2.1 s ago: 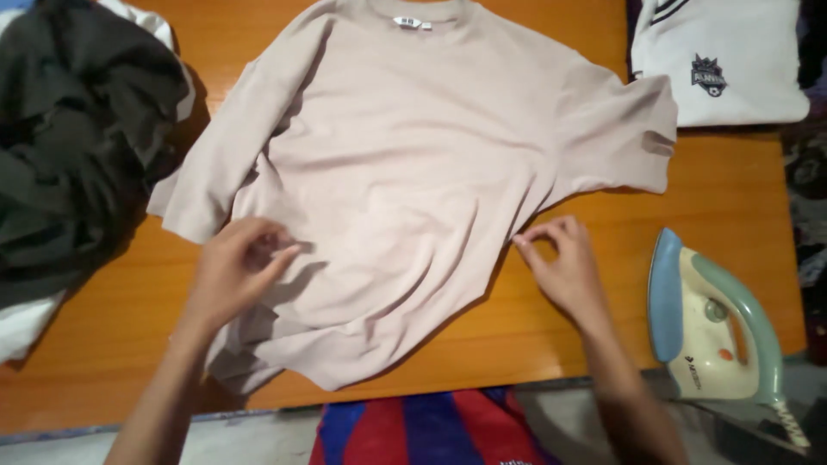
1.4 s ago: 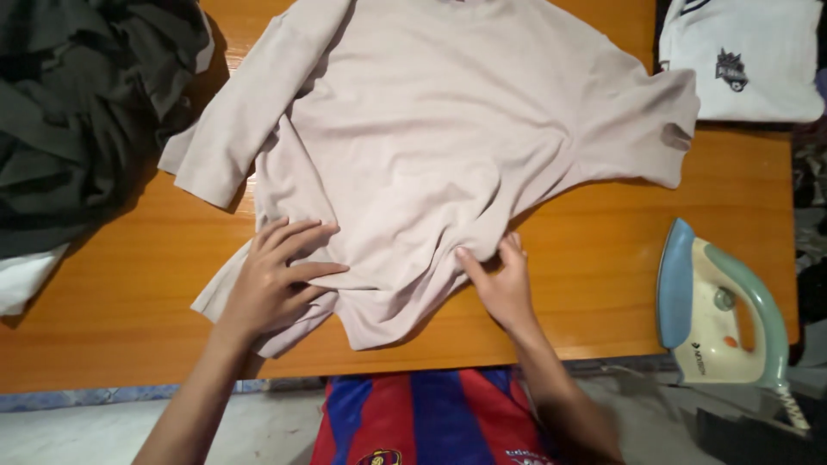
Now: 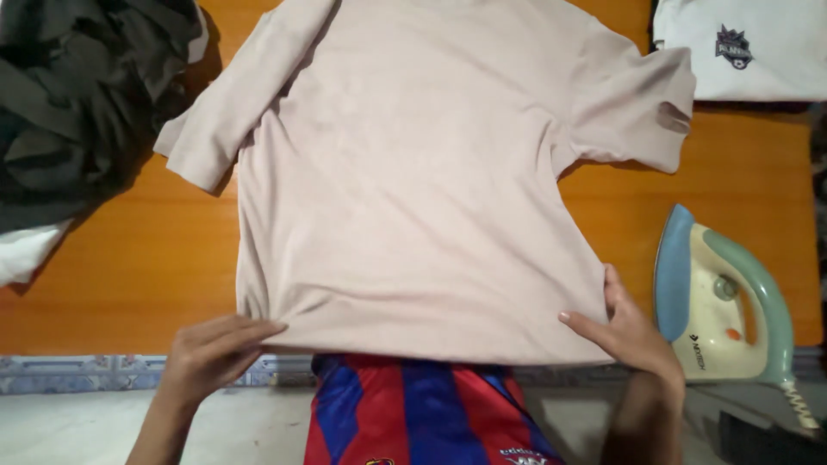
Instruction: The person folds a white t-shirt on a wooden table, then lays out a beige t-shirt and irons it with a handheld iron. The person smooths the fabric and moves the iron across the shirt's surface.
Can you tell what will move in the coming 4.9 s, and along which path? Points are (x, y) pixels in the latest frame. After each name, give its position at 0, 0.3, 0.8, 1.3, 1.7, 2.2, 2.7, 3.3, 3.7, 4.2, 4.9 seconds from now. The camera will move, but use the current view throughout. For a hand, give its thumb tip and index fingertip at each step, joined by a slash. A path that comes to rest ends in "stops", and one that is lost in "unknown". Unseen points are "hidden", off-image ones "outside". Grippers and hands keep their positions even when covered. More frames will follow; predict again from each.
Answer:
beige t-shirt: (407, 168) (413, 185) (429, 188) (423, 187) (425, 192) (430, 199) (417, 190) (416, 186) (426, 176) (419, 176) (421, 167)
left hand: (265, 346)/(278, 329) (260, 323)/(278, 301) (335, 120)/(304, 54) (259, 50)/(284, 7) (309, 26)/(287, 59) (325, 27)/(311, 34) outside/(300, 10) outside (296, 52)/outside (285, 75)/(274, 45) (572, 337)/(575, 330)
right hand: (565, 314)/(585, 266) (571, 304)/(584, 259) (645, 102)/(682, 68) (722, 80)/(738, 69) (633, 46)/(642, 36) (526, 9)/(535, 7) outside outside (548, 29)/(555, 1) (614, 66)/(611, 68) (603, 144)/(613, 147)

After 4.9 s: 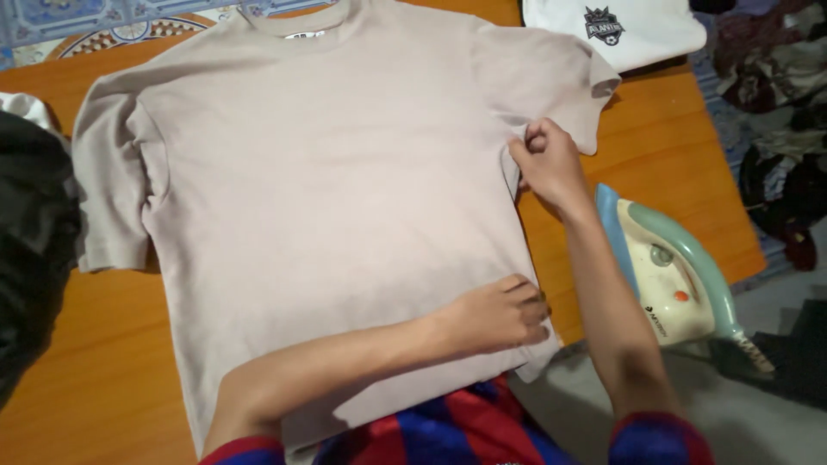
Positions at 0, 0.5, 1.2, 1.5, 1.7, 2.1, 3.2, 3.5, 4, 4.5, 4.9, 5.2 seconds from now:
beige t-shirt: (342, 213) (338, 205) (334, 196) (344, 200) (347, 201) (341, 203) (333, 212) (336, 220) (341, 224) (348, 222) (361, 224) (362, 219)
left hand: (534, 338)/(534, 332) (533, 345)/(535, 339) (512, 368)/(540, 346) (489, 392)/(513, 386) (383, 341)/(402, 335) (197, 369)/(139, 360) (178, 463)/(180, 423) (93, 292)/(63, 282) (72, 251)/(54, 258) (83, 195)/(7, 171) (16, 246)/(41, 266) (5, 245)/(26, 277)
right hand: (511, 143)/(522, 143) (519, 157)/(522, 130) (523, 216)/(532, 195) (532, 230)/(532, 204) (524, 241)/(538, 212) (533, 296)/(536, 278) (555, 310)/(553, 264) (449, 256)/(434, 221) (166, 194)/(111, 174) (18, 141)/(2, 113) (14, 146)/outside outside

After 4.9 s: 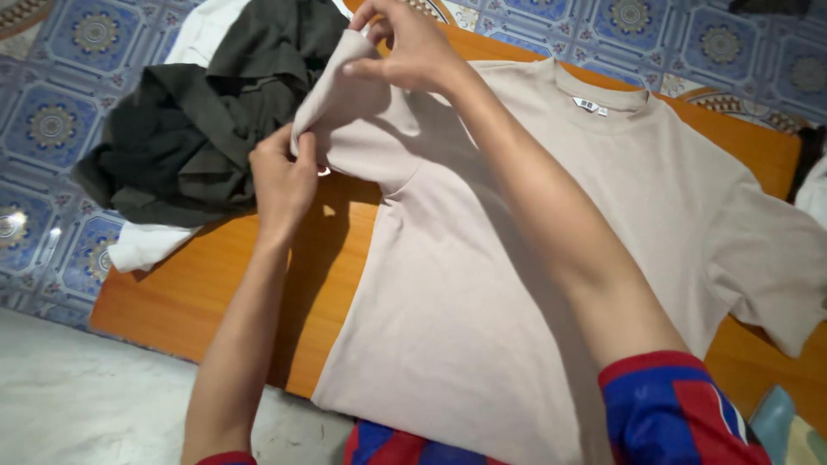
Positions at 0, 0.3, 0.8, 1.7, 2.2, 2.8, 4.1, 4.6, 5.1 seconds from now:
beige t-shirt: (536, 265) (538, 260) (535, 260) (535, 260) (535, 260) (535, 260) (535, 260) (535, 260) (520, 244)
left hand: (304, 138)/(308, 161) (297, 133)/(295, 163) (312, 153)/(249, 116) (426, 343)/(433, 288) (422, 392)/(445, 342) (438, 256)/(440, 201) (482, 138)/(489, 93) (472, 52)/(472, 51) (485, 31)/(479, 24)
right hand: (351, 67)/(357, 35) (323, 21)/(327, 22) (396, 74)/(392, 68) (499, 124)/(497, 100) (497, 147)/(488, 123) (736, 203)/(759, 172) (789, 171)/(816, 152) (818, 175)/(821, 154) (706, 99)/(715, 101)

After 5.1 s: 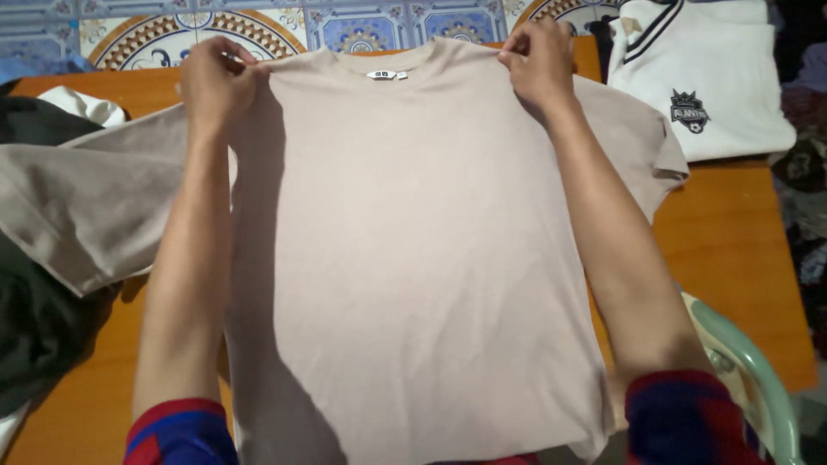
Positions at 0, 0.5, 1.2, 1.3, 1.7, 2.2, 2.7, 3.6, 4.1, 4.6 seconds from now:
beige t-shirt: (403, 252) (411, 246) (414, 242) (416, 243) (423, 244) (413, 249) stops
cream, green and blue iron: (730, 375) (730, 375) (730, 375) (730, 375) (730, 375) (730, 375) (730, 375) (730, 375) (716, 331) (581, 259)
left hand: (266, 68)/(254, 65) (363, 149)/(353, 108) (600, 371)/(612, 338) (606, 382)/(606, 335) (612, 418)/(641, 380) outside (377, 288)/(373, 242) (344, 253)/(342, 243) (325, 247)/(331, 237) (291, 241)/(275, 211)
right hand: (499, 51)/(505, 51) (597, 49)/(590, 56) (687, 76)/(684, 73) (688, 72)/(686, 70) (651, 68)/(655, 68) (516, 148)/(519, 128) (495, 288)/(490, 246) (702, 306)/(768, 280) (703, 301)/(715, 259) (552, 230)/(547, 174)

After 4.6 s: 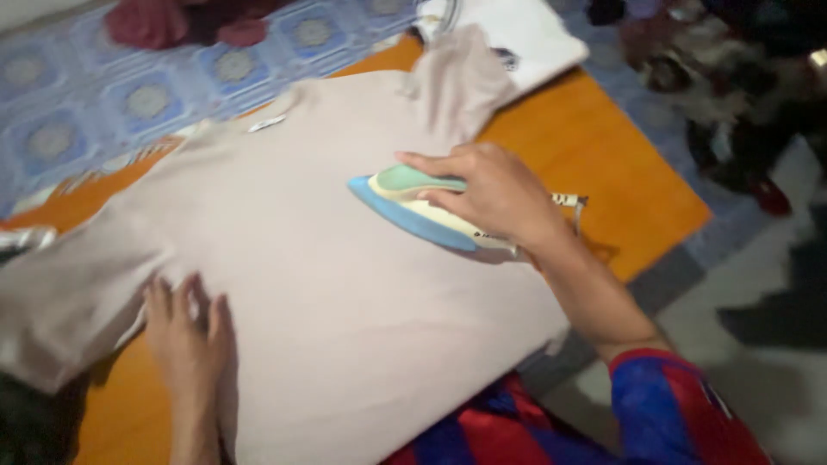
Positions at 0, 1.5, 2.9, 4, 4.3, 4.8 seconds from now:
cream, green and blue iron: (437, 209) (238, 394) (278, 399) (290, 431) (278, 401) (251, 313)
left hand: (217, 300)/(192, 279) (174, 277)/(152, 254) (162, 279)/(146, 255) stops
right hand: (426, 198)/(400, 154) (276, 403)/(230, 405) (281, 427)/(230, 439) outside (278, 440)/(228, 454) (260, 308)/(222, 289)

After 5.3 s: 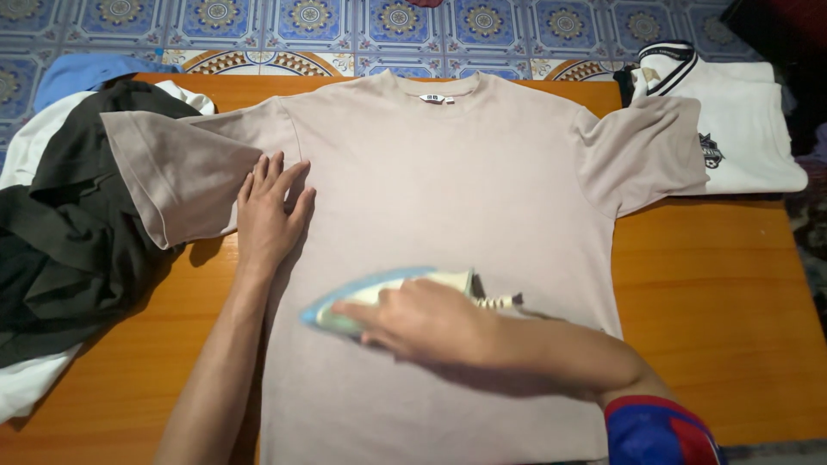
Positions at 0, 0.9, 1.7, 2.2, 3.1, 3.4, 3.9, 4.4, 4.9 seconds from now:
cream, green and blue iron: (390, 305) (400, 274) (385, 352) (405, 265) (387, 334) (386, 333) (398, 289) (399, 280) (392, 308)
right hand: (363, 340)/(339, 312) (382, 285)/(355, 252) (368, 394)/(333, 370) (383, 274)/(360, 242) (365, 369)/(337, 343) (365, 371)/(333, 344) (378, 304)/(349, 271) (377, 298)/(348, 267) (373, 338)/(341, 309)

